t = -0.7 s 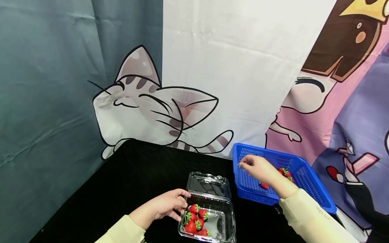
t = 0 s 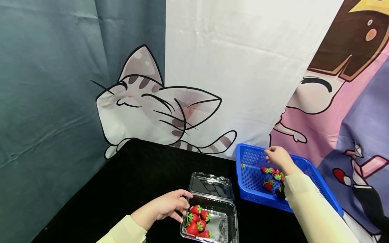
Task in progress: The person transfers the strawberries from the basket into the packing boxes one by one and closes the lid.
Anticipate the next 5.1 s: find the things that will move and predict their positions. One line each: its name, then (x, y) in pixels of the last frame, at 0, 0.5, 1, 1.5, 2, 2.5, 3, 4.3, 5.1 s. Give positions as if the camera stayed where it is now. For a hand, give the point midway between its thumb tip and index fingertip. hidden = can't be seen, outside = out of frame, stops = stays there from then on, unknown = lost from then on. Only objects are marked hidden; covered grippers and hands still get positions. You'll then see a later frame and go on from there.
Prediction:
red strawberry with green leaves: (266, 170) (266, 170) (266, 170) (262, 168) (262, 169) (263, 165) (263, 160) (234, 180) (212, 226)
right hand: (266, 153) (268, 156) (265, 163) (263, 168) (262, 171) unknown

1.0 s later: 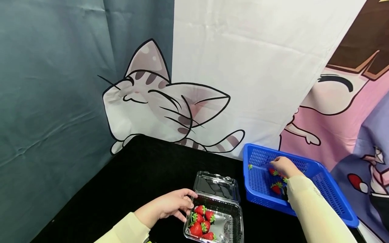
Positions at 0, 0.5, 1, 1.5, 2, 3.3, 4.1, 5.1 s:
red strawberry with green leaves: (273, 171) (271, 171) (271, 172) (271, 167) (272, 162) (241, 182) (216, 228) (214, 228)
right hand: (274, 165) (271, 170) (270, 173) unknown

